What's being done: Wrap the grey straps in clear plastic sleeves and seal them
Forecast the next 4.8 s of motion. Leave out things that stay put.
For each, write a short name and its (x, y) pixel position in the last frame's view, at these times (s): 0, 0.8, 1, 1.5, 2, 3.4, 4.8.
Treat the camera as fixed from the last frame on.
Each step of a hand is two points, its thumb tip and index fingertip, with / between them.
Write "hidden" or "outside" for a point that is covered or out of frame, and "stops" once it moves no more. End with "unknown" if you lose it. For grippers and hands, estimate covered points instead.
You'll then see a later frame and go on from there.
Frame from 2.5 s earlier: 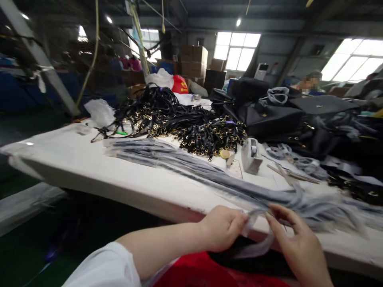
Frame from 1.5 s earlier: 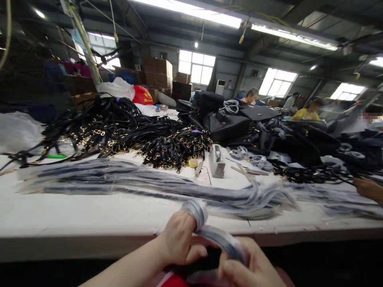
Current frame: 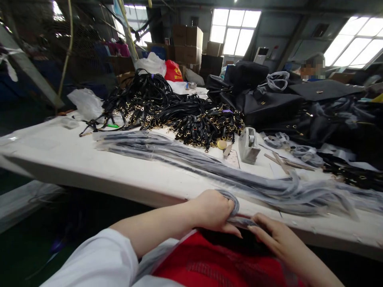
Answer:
grey strap in clear plastic sleeve: (235, 212) (247, 209) (247, 205) (245, 229) (250, 205) (219, 194) (208, 265)
left hand: (244, 241)/(228, 215) (240, 179)/(252, 215) (237, 175)/(254, 205) (261, 222)/(259, 209) (239, 179)/(245, 181) (222, 181)/(224, 189) (213, 228)/(214, 238)
right hand: (248, 226)/(251, 235) (257, 218)/(238, 208) (249, 211)/(242, 204) (246, 220)/(238, 210) (246, 212)/(243, 196) (230, 181)/(228, 175) unknown

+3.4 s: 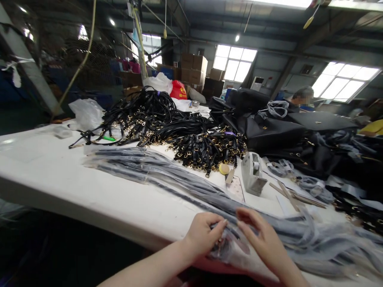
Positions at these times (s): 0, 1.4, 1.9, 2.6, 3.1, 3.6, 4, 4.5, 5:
grey strap in clear plastic sleeve: (224, 241) outside outside outside outside outside outside outside outside
left hand: (228, 223)/(230, 232) outside outside outside outside outside outside outside outside

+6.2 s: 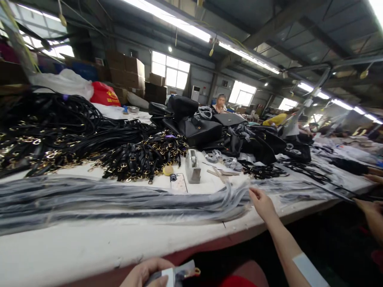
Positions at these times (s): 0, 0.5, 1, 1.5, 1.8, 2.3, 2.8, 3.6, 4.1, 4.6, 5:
grey strap in clear plastic sleeve: hidden hidden (165, 265) (177, 233) (174, 243) (170, 241) (168, 241) (179, 238) (216, 205) hidden hidden
white paper strip: hidden hidden (166, 264) (178, 231) (175, 242) (171, 242) (167, 242) (176, 240) (212, 206) hidden hidden
grey strap in clear plastic sleeve: hidden (106, 223) (106, 223) (106, 223) (106, 223) (106, 223) (106, 223) (106, 223) (106, 223) (106, 223) (141, 225)
right hand: (249, 190)/(248, 190) (197, 165)/(197, 169) (196, 177)/(200, 185) (183, 244)/(184, 253) (185, 240)/(184, 248) (176, 247)/(184, 263) (170, 250)/(177, 266) (176, 249)/(174, 255) (214, 196)/(214, 201) (194, 219)/(192, 219) (195, 243)/(191, 244)

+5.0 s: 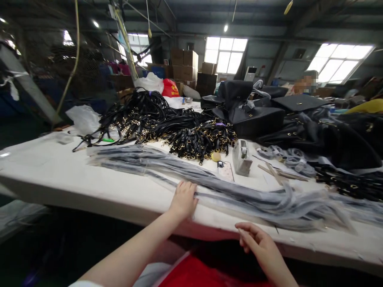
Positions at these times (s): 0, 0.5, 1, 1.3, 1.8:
grey strap in clear plastic sleeve: (194, 194) (167, 240) (213, 221) (238, 230) (207, 239)
left hand: (196, 196)/(197, 188) (240, 243)/(256, 270) (209, 183)/(211, 194) (261, 286)/outside (227, 211)/(232, 216)
right hand: (241, 229)/(235, 229) (253, 237)/(241, 244) (276, 256)/(277, 260) (258, 219)/(243, 209) (220, 270)/(223, 272)

